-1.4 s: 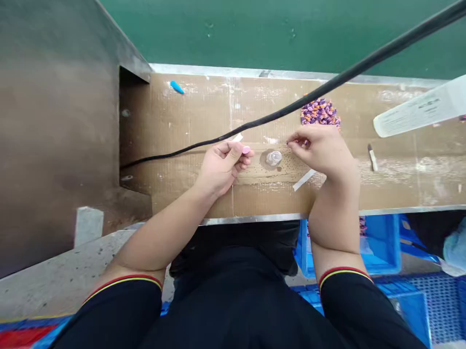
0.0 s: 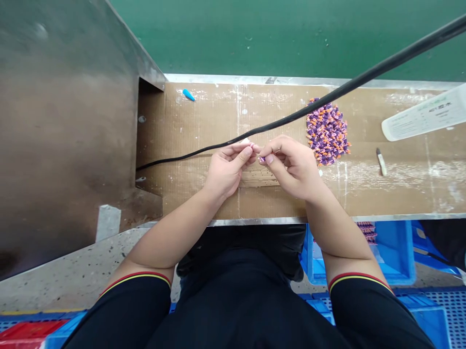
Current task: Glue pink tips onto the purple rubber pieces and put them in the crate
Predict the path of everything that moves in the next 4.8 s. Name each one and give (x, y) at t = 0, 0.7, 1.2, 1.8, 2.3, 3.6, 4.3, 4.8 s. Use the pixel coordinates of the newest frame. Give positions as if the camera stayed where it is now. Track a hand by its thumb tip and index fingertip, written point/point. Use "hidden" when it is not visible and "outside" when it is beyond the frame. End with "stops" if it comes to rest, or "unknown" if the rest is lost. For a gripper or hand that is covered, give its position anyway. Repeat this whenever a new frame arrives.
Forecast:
pink tip: (252, 146) (250, 150) (251, 149) (255, 150) (255, 147) (251, 150) (290, 130) hidden
purple rubber piece: (262, 159) (256, 152) (255, 151) (258, 151) (259, 148) (256, 151) (295, 128) hidden
left hand: (255, 148)/(251, 146) (250, 150)/(250, 149) (255, 152)/(253, 148) (259, 154)/(254, 149) (258, 160)/(255, 143) (250, 153)/(250, 147) (240, 147)/(247, 148) (238, 144)/(247, 151)
right hand: (266, 156)/(260, 161) (257, 155)/(254, 155) (257, 153)/(252, 156) (259, 155)/(255, 156) (258, 153)/(256, 153) (255, 155)/(254, 158) (292, 135)/(290, 134) (297, 161)/(291, 163)

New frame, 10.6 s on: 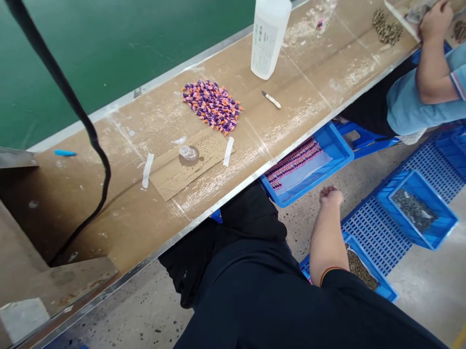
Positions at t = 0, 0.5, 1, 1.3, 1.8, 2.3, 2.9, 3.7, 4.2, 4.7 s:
purple rubber piece: hidden (210, 112) (180, 141) (181, 148) (180, 151) (196, 134) (172, 129) (144, 153) (142, 162) (139, 163)
pink tip: hidden hidden hidden hidden (163, 164) (161, 162) (157, 163) (140, 161) (120, 164) (119, 166)
right hand: (339, 165)/(335, 169) (210, 110)/(216, 110) (179, 143)/(182, 144) (183, 145)/(182, 151) (183, 151)/(183, 156) (200, 134)/(198, 139) (178, 129)/(175, 134) (149, 154)/(144, 157) (145, 167)/(142, 165) (145, 167)/(137, 168)

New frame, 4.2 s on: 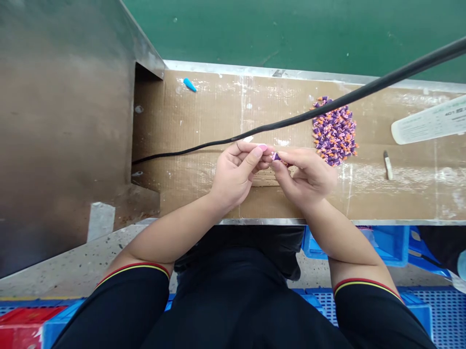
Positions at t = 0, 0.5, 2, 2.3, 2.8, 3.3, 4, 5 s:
purple rubber piece: (276, 156) (273, 156) (284, 156) (282, 156) (282, 157) (276, 173) (277, 177) (278, 177)
pink tip: (263, 147) (266, 152) (279, 154) (279, 155) (278, 156) (271, 177) (274, 182) (275, 181)
left hand: (269, 148)/(263, 152) (269, 156)/(265, 154) (283, 181)/(281, 150) (281, 184)/(283, 152) (277, 171)/(278, 154) (278, 186)/(264, 175) (279, 183)/(272, 181) (281, 185)/(274, 180)
right hand: (273, 161)/(274, 160) (272, 160)/(272, 160) (280, 162)/(281, 162) (279, 162)/(279, 163) (282, 161)/(278, 159) (279, 171)/(274, 177) (277, 179)/(276, 183) (276, 179)/(275, 180)

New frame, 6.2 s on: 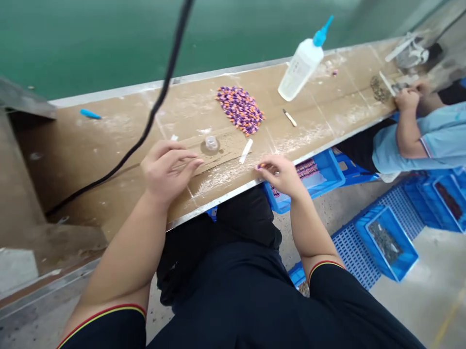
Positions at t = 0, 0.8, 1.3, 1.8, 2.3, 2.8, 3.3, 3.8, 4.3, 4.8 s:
left hand: (206, 164)/(197, 156) (201, 162)/(186, 153) (200, 160)/(188, 154) (201, 157)/(197, 152) (200, 156)/(196, 152) (201, 158)/(197, 151) (200, 158)/(194, 154) (201, 157)/(193, 154) (199, 157)/(194, 153) (199, 157)/(190, 155)
right hand: (262, 167)/(261, 166) (281, 194)/(285, 191) (279, 195)/(283, 192) (283, 194)/(283, 193) (281, 195)/(280, 194) (276, 198)/(280, 196) (275, 198)/(277, 195) (278, 197)/(279, 195) (282, 199)/(284, 197) (275, 201)/(280, 200)

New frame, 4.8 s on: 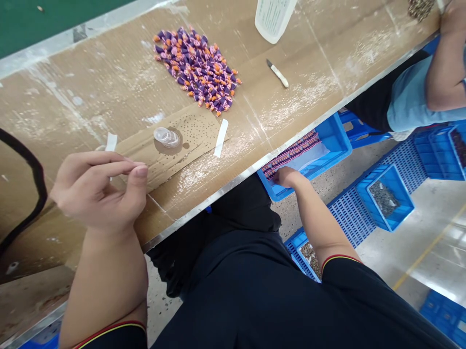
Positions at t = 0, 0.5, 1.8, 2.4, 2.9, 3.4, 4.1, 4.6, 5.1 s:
right hand: (270, 185)/(275, 182) (266, 188)/(271, 188) (300, 156)/(303, 156) (302, 152)/(308, 151) (300, 151)/(308, 149) (304, 148)/(307, 150) (300, 152)/(304, 150) unknown

